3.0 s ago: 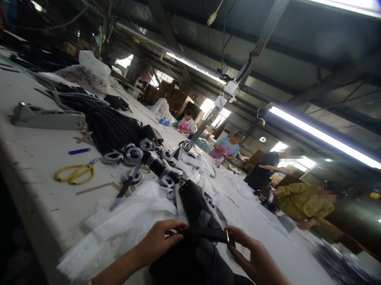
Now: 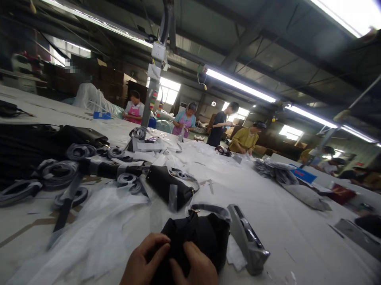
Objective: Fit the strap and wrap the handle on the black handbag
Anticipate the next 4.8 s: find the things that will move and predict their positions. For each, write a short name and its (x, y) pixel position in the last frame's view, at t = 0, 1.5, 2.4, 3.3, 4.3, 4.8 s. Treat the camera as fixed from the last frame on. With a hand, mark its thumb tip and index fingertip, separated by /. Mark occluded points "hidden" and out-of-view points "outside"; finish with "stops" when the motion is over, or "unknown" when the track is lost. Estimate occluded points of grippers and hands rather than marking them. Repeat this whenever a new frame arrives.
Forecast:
black handbag: (193, 241) (200, 250) (197, 248) (197, 243) (200, 259) (210, 249)
left hand: (168, 246)/(168, 245) (171, 253)/(170, 250) (175, 252)/(171, 249) (178, 251)/(171, 254) (200, 236)/(197, 214) (197, 212)/(194, 192)

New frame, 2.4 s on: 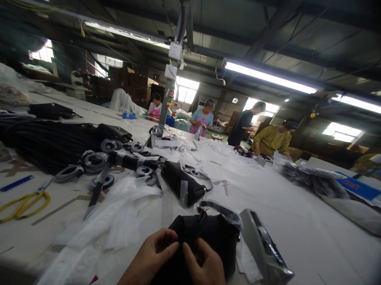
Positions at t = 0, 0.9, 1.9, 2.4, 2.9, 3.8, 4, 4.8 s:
black handbag: (201, 244) (202, 240) (203, 255) (213, 248) (209, 238) (213, 227) (211, 225) (206, 227)
left hand: (179, 243)/(177, 240) (182, 242)/(176, 244) (204, 232)/(204, 211) (200, 207)/(200, 188) (196, 203)/(197, 190) (223, 177)/(214, 168) (210, 172)/(203, 167) (218, 201)/(214, 181)
right hand: (185, 242)/(185, 251) (185, 240)/(182, 240) (223, 212)/(218, 195) (232, 198)/(226, 177) (225, 175)/(221, 175) (220, 180)/(215, 164) (225, 184)/(222, 181) (233, 168)/(226, 163)

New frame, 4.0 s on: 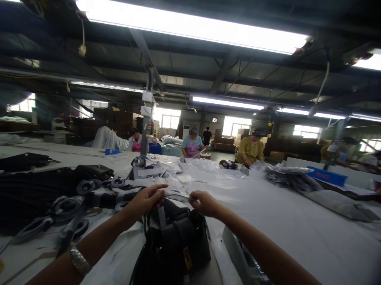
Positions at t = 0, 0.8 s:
left hand: (167, 190)/(169, 188) (174, 214)/(177, 198)
right hand: (192, 199)/(189, 197) (198, 183)/(193, 180)

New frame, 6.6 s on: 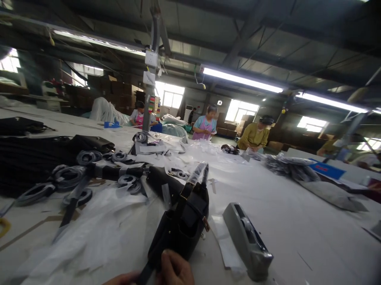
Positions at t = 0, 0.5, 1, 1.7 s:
black bag strap: hidden (161, 258) (157, 258) (153, 260)

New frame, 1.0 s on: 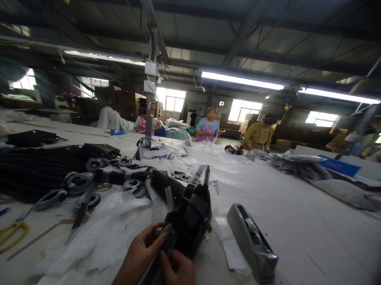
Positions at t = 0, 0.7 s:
left hand: (166, 232)/(166, 224) (159, 246)/(160, 247)

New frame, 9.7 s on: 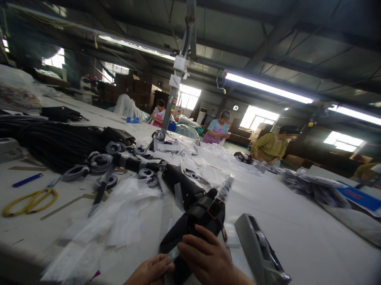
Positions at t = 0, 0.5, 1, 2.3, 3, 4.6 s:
black handbag: (195, 228) (192, 230) (191, 223) (184, 240) (181, 250) (181, 241)
black bag strap: (171, 258) hidden hidden hidden (146, 243) (146, 243)

